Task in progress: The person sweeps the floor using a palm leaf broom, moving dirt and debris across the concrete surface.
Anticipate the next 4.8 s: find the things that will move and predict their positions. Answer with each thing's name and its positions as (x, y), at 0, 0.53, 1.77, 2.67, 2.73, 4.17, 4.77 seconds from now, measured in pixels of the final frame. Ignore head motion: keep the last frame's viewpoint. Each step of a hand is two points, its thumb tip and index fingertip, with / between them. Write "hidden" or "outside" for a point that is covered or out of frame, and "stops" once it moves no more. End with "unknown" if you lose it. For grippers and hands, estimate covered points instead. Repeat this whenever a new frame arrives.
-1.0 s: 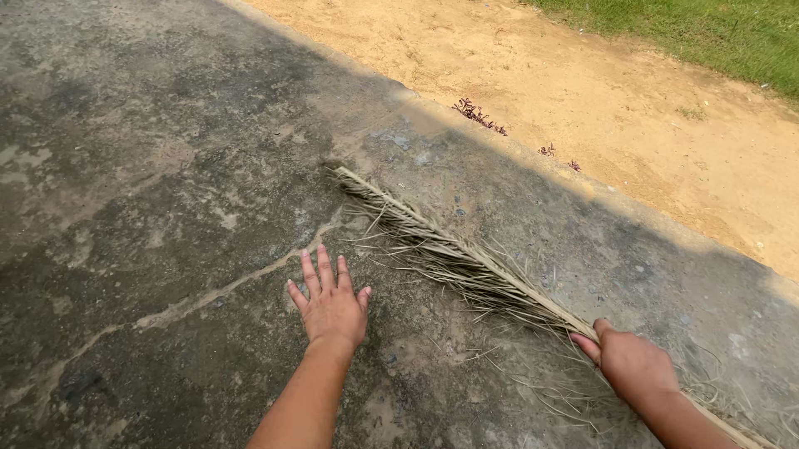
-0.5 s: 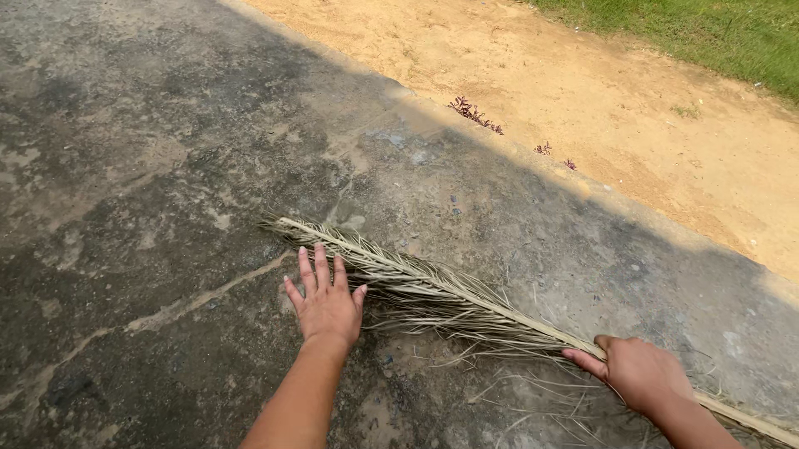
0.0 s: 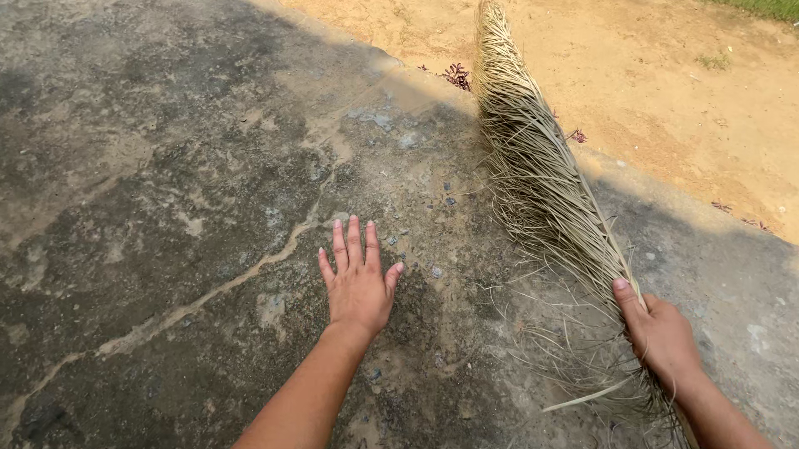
dried palm leaf broom: (556, 187) (462, 255) (507, 345) (499, 273) (485, 241) (258, 264) (274, 348)
left hand: (399, 263)/(368, 224) (468, 290)/(430, 256) (489, 339)/(447, 306) (349, 328)/(313, 295) (330, 324)/(295, 291) (169, 318)/(131, 299) (244, 298)/(217, 275)
right hand: (620, 289)/(629, 328) (515, 332)/(517, 347) outside (503, 354)/(511, 375) (485, 322)/(493, 342) (332, 331)/(348, 333) (344, 394)/(363, 390)

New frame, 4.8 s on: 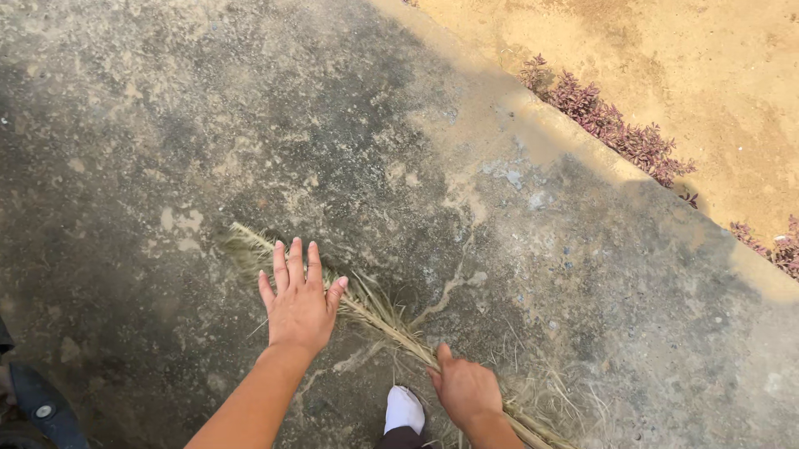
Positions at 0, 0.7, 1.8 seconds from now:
dried palm leaf broom: (362, 312) (528, 277) (425, 196)
left hand: (344, 279)/(311, 245) (453, 291)/(429, 245) (475, 270)/(455, 224)
right hand: (434, 371)/(452, 368) (496, 362)/(483, 375) (453, 288)/(456, 300)

